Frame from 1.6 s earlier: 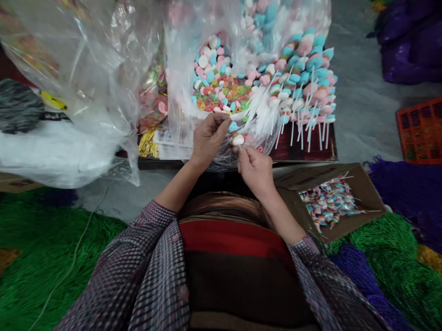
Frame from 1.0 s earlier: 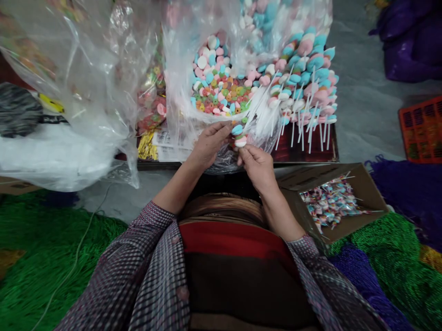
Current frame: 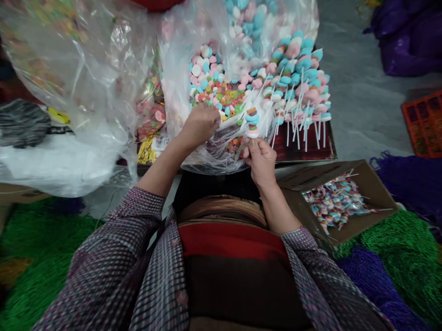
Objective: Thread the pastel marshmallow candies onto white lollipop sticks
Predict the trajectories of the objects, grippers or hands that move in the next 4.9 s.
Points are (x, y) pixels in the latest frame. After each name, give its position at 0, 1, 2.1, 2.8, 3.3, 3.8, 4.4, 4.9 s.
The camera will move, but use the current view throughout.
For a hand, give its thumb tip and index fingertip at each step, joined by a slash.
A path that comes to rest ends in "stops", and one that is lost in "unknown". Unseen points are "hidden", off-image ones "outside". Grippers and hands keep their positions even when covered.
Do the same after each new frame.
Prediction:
white lollipop stick with candies: (253, 126) (244, 112) (241, 139) (238, 146) (231, 143) (218, 145) (308, 69) (302, 60)
blue marshmallow: (252, 119) (243, 101) (236, 127) (231, 138) (226, 134) (213, 135) (312, 48) hidden
white marshmallow: hidden (235, 122) (220, 123) (223, 122) (220, 122) (209, 125) hidden hidden
left hand: (214, 122)/(216, 125) (235, 124)/(231, 128) (224, 119)/(225, 121) (223, 124)/(225, 118) (218, 127)/(223, 120) (212, 117)/(206, 115) (212, 114)/(209, 108) (204, 122)/(204, 120)
right hand: (250, 138)/(244, 147) (237, 121)/(234, 123) (242, 146)/(234, 156) (238, 154)/(230, 163) (232, 154)/(226, 159) (222, 159)/(221, 171) (300, 93)/(283, 102) (308, 64)/(303, 69)

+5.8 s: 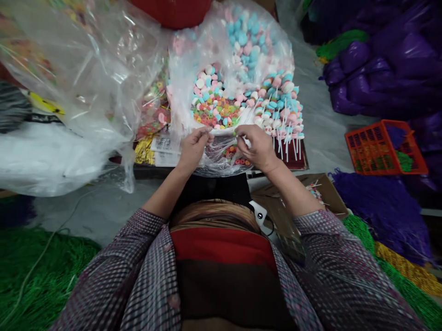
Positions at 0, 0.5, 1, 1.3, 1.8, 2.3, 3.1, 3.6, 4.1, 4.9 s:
white lollipop stick: (224, 135) (243, 136) (245, 148) (278, 149) (230, 108) (223, 110) (247, 123) (243, 131) (231, 145) (234, 152)
blue and pink marshmallow: hidden hidden hidden hidden hidden hidden (228, 123) (229, 131) (219, 130) (227, 137)
left hand: (210, 131)/(212, 130) (217, 130)/(219, 125) (233, 141)/(234, 140) (242, 160)/(237, 167) (218, 121)/(217, 126) (217, 122)/(217, 127) (223, 118)/(227, 122) (231, 135)/(232, 136) (224, 132)/(221, 129) (223, 138)/(231, 131)
right hand: (238, 134)/(232, 134) (270, 136)/(267, 134) (264, 155)/(264, 155) (276, 146)/(271, 144) (228, 115)/(228, 120) (224, 115)/(227, 118) (231, 117)/(232, 124) (228, 126)/(231, 132) (232, 149)/(225, 151) (233, 156)/(228, 166)

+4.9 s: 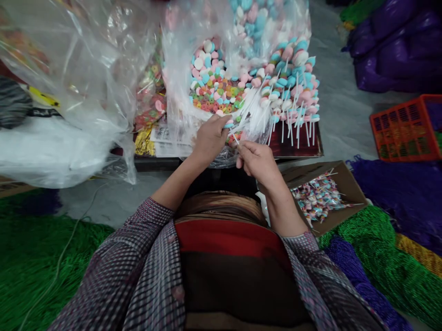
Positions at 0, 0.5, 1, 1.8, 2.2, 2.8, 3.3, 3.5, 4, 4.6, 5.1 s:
white lollipop stick: (236, 140) (239, 138) (252, 135) (249, 134) (242, 134) (239, 136) (241, 138) (244, 136) (250, 110) (217, 91) (239, 80)
blue and pink marshmallow: (229, 123) (235, 131) (251, 129) (248, 130) (241, 130) (238, 132) (239, 135) (243, 133) (249, 107) (215, 88) (238, 77)
orange gummy candy: hidden hidden hidden (224, 94) (228, 103) (230, 108) (231, 114) (242, 125) (250, 99) (243, 82) (237, 68)
left hand: (225, 125)/(233, 117) (232, 131)/(238, 124) (227, 111)/(236, 106) (226, 97)/(226, 96) (228, 103)/(226, 101) (230, 108)/(227, 105) (228, 106)/(231, 108) (241, 120)/(242, 125) (216, 109)/(217, 113) (217, 111)/(215, 109) (216, 91)/(215, 97)
right hand: (235, 144)/(230, 155) (237, 141)/(234, 149) (248, 130)/(243, 139) (247, 133)/(243, 143) (241, 135)/(241, 148) (238, 137)/(236, 150) (239, 141)/(235, 146) (242, 135)/(238, 145) (247, 104)/(244, 123) (217, 95)/(216, 95) (233, 74)/(227, 91)

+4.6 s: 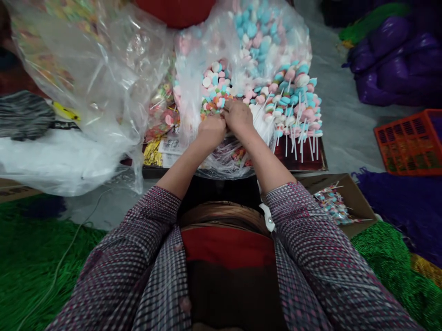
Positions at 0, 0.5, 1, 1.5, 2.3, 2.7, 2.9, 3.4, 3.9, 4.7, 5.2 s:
white lollipop stick: (224, 106) (245, 98) (242, 115) (248, 129) (245, 159) (243, 161) (250, 159) (262, 148) (258, 152) (249, 152) (250, 152)
blue and pink marshmallow: (222, 103) (244, 95) (242, 113) (247, 127) (246, 159) (242, 160) (250, 157) (262, 148) (258, 152) (249, 152) (251, 152)
orange gummy candy: (249, 99) (243, 86) (241, 104) (246, 119) (242, 152) (241, 153) (248, 151) (262, 140) (258, 145) (249, 146) (249, 146)
pink marshmallow: hidden (225, 109) (229, 117) (238, 132) (232, 129) (237, 134) (245, 145) (262, 133) (257, 138) (248, 139) (248, 139)
left hand: (223, 124)/(221, 121) (222, 107)/(222, 112) (230, 115)/(230, 118) (241, 134)/(239, 132) (232, 128)/(231, 128) (233, 136)/(235, 132) (242, 148)/(247, 144) (221, 120)/(223, 120) (214, 121)/(214, 121) (209, 118)/(210, 119) (209, 124)/(214, 125)
right hand: (223, 109)/(222, 109) (239, 92)/(233, 106) (235, 112)/(231, 128) (240, 128)/(239, 138) (247, 165)/(246, 177) (243, 165)/(240, 177) (245, 160)/(244, 172) (263, 148)/(253, 158) (257, 154)/(248, 160) (249, 155)/(244, 168) (250, 155)/(247, 170)

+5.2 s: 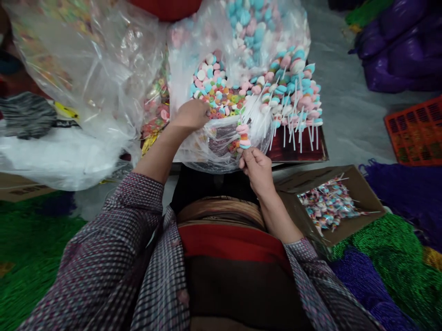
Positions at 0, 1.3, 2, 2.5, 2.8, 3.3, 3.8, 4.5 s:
white lollipop stick: (244, 143) (238, 151) (237, 151) (246, 154) (249, 152) (258, 152) (257, 150) (250, 151)
blue and pink marshmallow: (245, 143) (240, 154) (239, 153) (247, 156) (252, 155) (261, 155) (259, 154) (253, 155)
orange gummy candy: (244, 137) (237, 147) (236, 148) (244, 151) (248, 151) (257, 150) (257, 148) (249, 149)
pink marshmallow: (242, 130) (234, 141) (232, 142) (239, 145) (245, 144) (255, 144) (254, 141) (246, 142)
red gummy ring: hidden (224, 124) (222, 129) (229, 136) (236, 135) (239, 144) hidden hidden
left hand: (205, 118)/(211, 119) (223, 114)/(226, 117) (225, 119)/(230, 124) (228, 126)/(226, 127) (236, 131)/(235, 131) (236, 137)/(241, 137) (213, 114)/(213, 112) (211, 110)/(210, 109)
right hand: (244, 146)/(243, 162) (240, 155)/(236, 168) (239, 159)/(236, 168) (249, 161)/(246, 169) (254, 161)/(251, 169) (262, 160)/(259, 168) (258, 158)/(253, 166) (251, 159)/(249, 169)

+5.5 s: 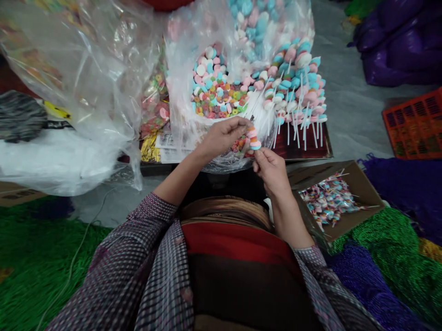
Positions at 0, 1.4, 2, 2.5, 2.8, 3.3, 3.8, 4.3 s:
white lollipop stick: (254, 143) (242, 142) (246, 143) (262, 141) (261, 141) (253, 144) (244, 142) (244, 149)
blue and pink marshmallow: (255, 145) (244, 146) (248, 147) (264, 145) (263, 146) (255, 148) (246, 147) (245, 153)
orange gummy candy: (253, 140) (241, 140) (245, 141) (261, 139) (260, 139) (252, 142) (244, 141) (244, 148)
pink marshmallow: (252, 133) (238, 132) (242, 134) (258, 132) (258, 133) (249, 136) (241, 134) (244, 143)
orange gummy ring: (249, 125) (228, 112) (235, 119) (256, 127) (256, 127) (247, 130) (238, 130) (243, 138)
left hand: (245, 128)/(248, 125) (229, 109)/(226, 110) (229, 111)/(237, 121) (237, 133)/(238, 134) (216, 113)/(212, 117) (215, 110)/(211, 111) (232, 113)/(228, 117) (237, 139)/(244, 138)
right hand: (253, 147)/(250, 158) (244, 149)/(241, 161) (246, 151)/(242, 160) (262, 149)/(261, 163) (261, 149)/(256, 159) (254, 152)/(249, 161) (246, 149)/(243, 162) (242, 154)/(240, 167)

